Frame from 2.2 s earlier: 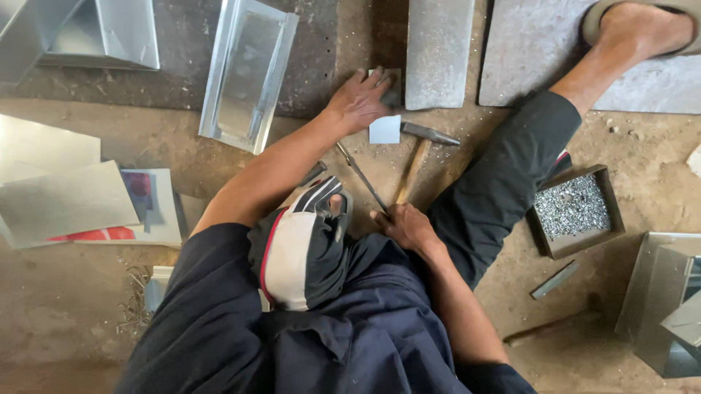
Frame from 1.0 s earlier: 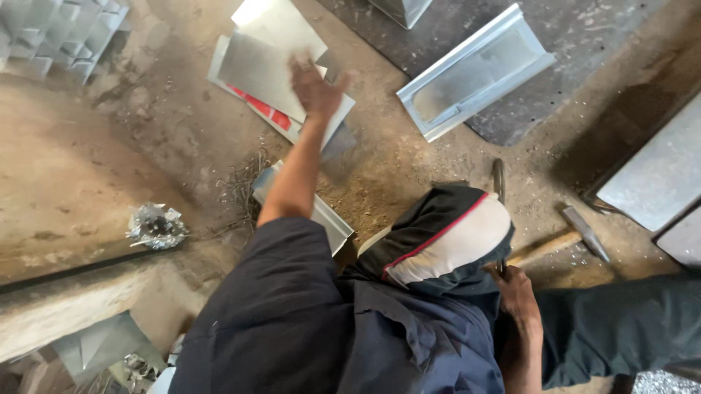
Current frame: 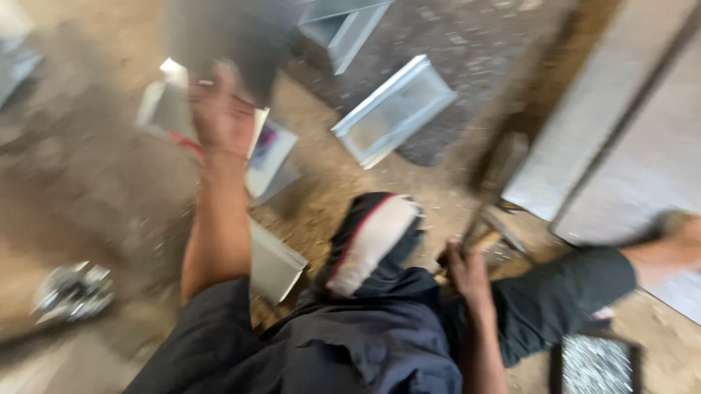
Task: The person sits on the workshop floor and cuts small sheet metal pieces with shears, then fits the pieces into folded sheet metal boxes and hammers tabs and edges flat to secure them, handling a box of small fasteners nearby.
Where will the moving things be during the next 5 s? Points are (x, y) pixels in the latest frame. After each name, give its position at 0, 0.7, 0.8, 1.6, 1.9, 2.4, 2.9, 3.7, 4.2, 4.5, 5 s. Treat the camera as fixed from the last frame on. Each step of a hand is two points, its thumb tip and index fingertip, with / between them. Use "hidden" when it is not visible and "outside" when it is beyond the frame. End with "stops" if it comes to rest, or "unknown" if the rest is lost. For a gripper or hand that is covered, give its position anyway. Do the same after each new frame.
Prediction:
long dark metal shears: (490, 197) (480, 215) (478, 215) (470, 209) (477, 212) (478, 210) (477, 213) (472, 213) stops
flat rectangular metal sheet: (230, 38) (506, 126) (502, 128) (494, 148) (489, 169) (451, 184) (445, 155) (500, 131) (500, 134) (493, 157) (467, 180)
square sheet metal piece: hidden hidden hidden hidden hidden (548, 198) (479, 188) stops
left hand: (222, 68)/(208, 50) (448, 114)/(458, 95) (447, 116)/(456, 95) (445, 146)/(452, 108) (438, 168)/(448, 130) (436, 177)/(440, 149) (439, 149)/(445, 136) (479, 136)/(488, 113) (482, 146)/(489, 118) (474, 164)/(480, 145) (463, 191)/(468, 175)
right hand: (452, 241)/(444, 260) (460, 261)/(454, 249) (459, 261)/(452, 251) (451, 255)/(447, 270) (457, 254)/(453, 260) (458, 254)/(454, 263) (457, 256)/(456, 273) (453, 251)/(449, 242) (453, 252)/(450, 267) stops

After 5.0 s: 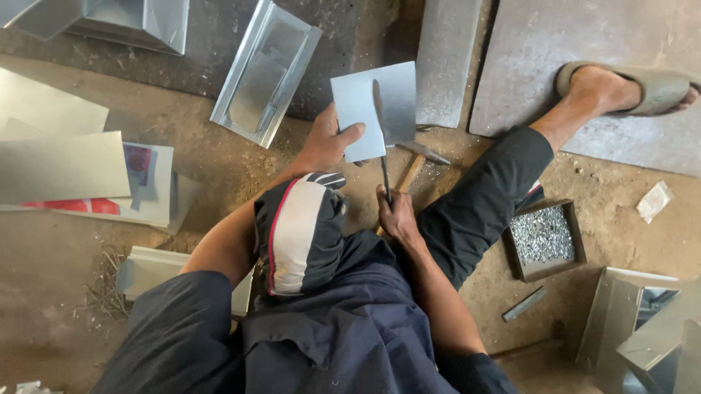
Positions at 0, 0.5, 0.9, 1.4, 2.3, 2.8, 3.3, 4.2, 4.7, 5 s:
long dark metal shears: (382, 144) (370, 149) (353, 182) (351, 189) (352, 189) (349, 178) (350, 193) (361, 180) (367, 190) (367, 197)
flat rectangular metal sheet: (359, 115) (313, 98) (275, 53) (272, 55) (272, 55) hidden hidden hidden hidden hidden
square sheet metal piece: (362, 125) (362, 125) (362, 125) (362, 125) (362, 125) (362, 125) (362, 125) (358, 101) (367, 126) (364, 134)
small rectangular sheet metal piece: (399, 103) (381, 117) (381, 117) (381, 117) (345, 108) (251, 80) (256, 78) stops
left hand: (360, 129)/(360, 109) (320, 103)/(302, 78) (267, 37)/(259, 16) (371, 122)/(374, 87) (337, 112)/(340, 103) (242, 93)/(227, 83) (349, 137)/(345, 99) (327, 121)/(337, 114) (353, 137)/(348, 111) (349, 138)/(384, 97)
right hand: (379, 187)/(386, 205) (372, 194)/(385, 214) (364, 217)/(374, 227) (360, 223)/(376, 235) (359, 217)/(374, 226) (360, 213)/(376, 228) (355, 222)/(371, 229) (361, 215)/(369, 230) (364, 217)/(370, 233) (363, 220)/(370, 240)

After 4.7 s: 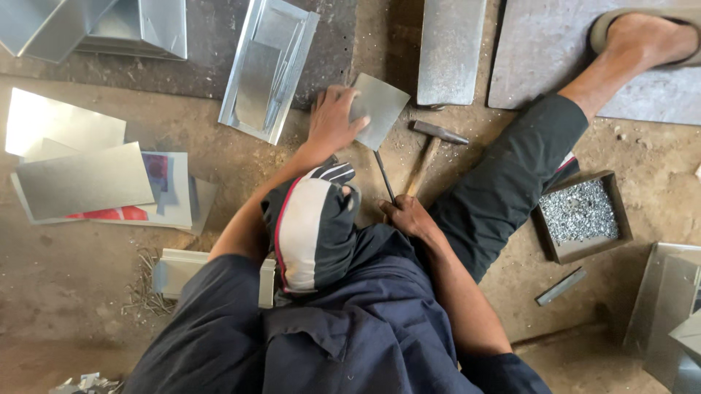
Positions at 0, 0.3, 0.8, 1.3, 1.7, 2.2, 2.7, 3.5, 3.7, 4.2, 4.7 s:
long dark metal shears: (383, 175) (384, 182) (398, 135) (392, 125) (394, 124) (392, 125) (391, 122) (390, 127) (387, 136) (372, 151) (370, 175)
square sheet metal piece: (376, 109) (372, 120) (310, 40) (341, 5) (363, 20) (364, 28) (371, 56) (365, 110) (296, 68) (277, 50) (274, 59)
left hand: (364, 122)/(357, 95) (360, 123)/(393, 76) (293, 62)/(288, 38) (321, 17)/outside (344, 35)/outside (346, 40)/(335, 4) (354, 71)/(340, 28) (363, 116)/(359, 90) (293, 73)/(279, 55) (260, 33)/(243, 8) (392, 108)/(404, 105)
right hand: (382, 203)/(390, 219) (382, 206)/(391, 226) (394, 190)/(399, 202) (397, 184)/(392, 176) (395, 182)/(391, 171) (396, 180)/(401, 195) (396, 176)/(403, 190) (391, 172)/(399, 190) (392, 185)/(401, 201) (385, 193)/(395, 200) (380, 208)/(397, 218)

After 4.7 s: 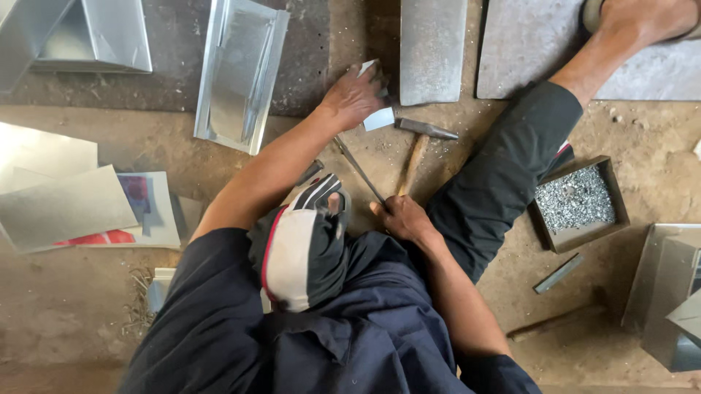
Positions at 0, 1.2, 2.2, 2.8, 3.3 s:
long dark metal shears: (359, 172) (349, 157) (350, 157) (427, 175) (576, 289)
small rectangular sheet metal piece: (375, 101) (243, 58) (247, 63) hidden hidden
left hand: (376, 102)/(389, 98) (267, 83)/(220, 44) (209, 55)/(216, 61) (216, 47)/(223, 50) (224, 62)/(229, 63)
right hand: (372, 206)/(390, 214) (375, 195)/(390, 208) (376, 198)/(393, 207) (447, 223)/(470, 240) (521, 318)/(509, 340)

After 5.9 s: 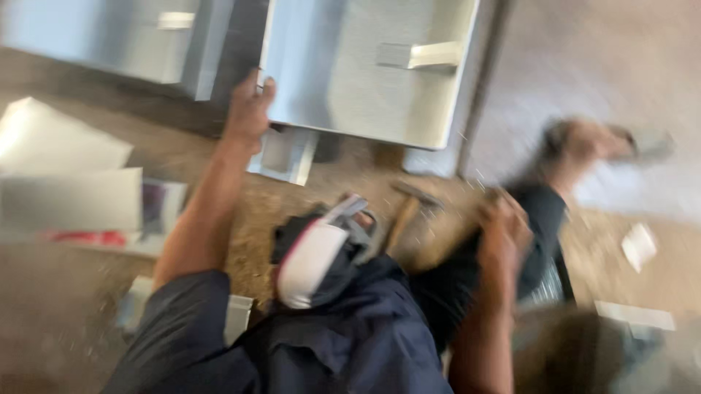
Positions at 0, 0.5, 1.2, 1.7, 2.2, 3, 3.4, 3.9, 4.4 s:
short steel punch: (310, 218) (310, 218) (310, 218) (310, 218) (312, 220) (408, 167) (405, 167) (396, 180) (401, 183)
large sheet metal box with inner tab: (367, 60) (429, 146) (440, 136) stops
right hand: (506, 206)/(501, 197) (466, 210)/(445, 198) (545, 284)/(536, 284) (525, 282)/(524, 275) (522, 273)/(529, 284) (503, 244)/(507, 245) (568, 312)/(562, 314) (541, 272)/(537, 275) (418, 207)/(417, 205)

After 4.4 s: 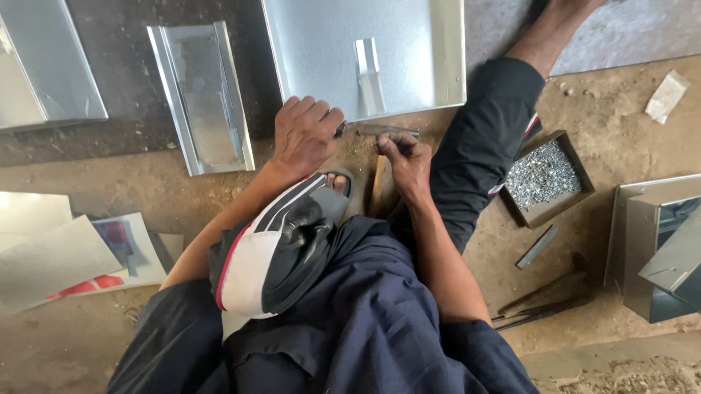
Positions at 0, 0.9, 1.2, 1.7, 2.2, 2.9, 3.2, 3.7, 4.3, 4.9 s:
wooden-handled hammer: (379, 170) (379, 170) (379, 170) (380, 159) (413, 182) (441, 77) (404, 92) (571, 76) (448, 131) (383, 161)
short steel punch: (338, 129) (348, 130) (347, 132) (322, 55) (374, 60) (367, 48) (368, 66) (371, 61) (376, 61) (266, 128)
left hand: (328, 130)/(328, 126) (341, 125)/(341, 123) (335, 133)/(337, 129) (355, 66)/(347, 63) (376, 72)/(380, 56) (375, 71)/(375, 52) (372, 77)/(373, 66) (373, 68)/(375, 59) (374, 68)/(378, 62) (276, 151)/(275, 140)
right hand: (382, 140)/(380, 139) (395, 128)/(410, 104) (416, 113)/(415, 105) (372, 173)/(388, 171) (413, 207)/(419, 215) (439, 143)/(432, 168) (419, 145)/(425, 164) (448, 159)/(452, 173) (472, 147)/(462, 171) (379, 168)/(393, 177)

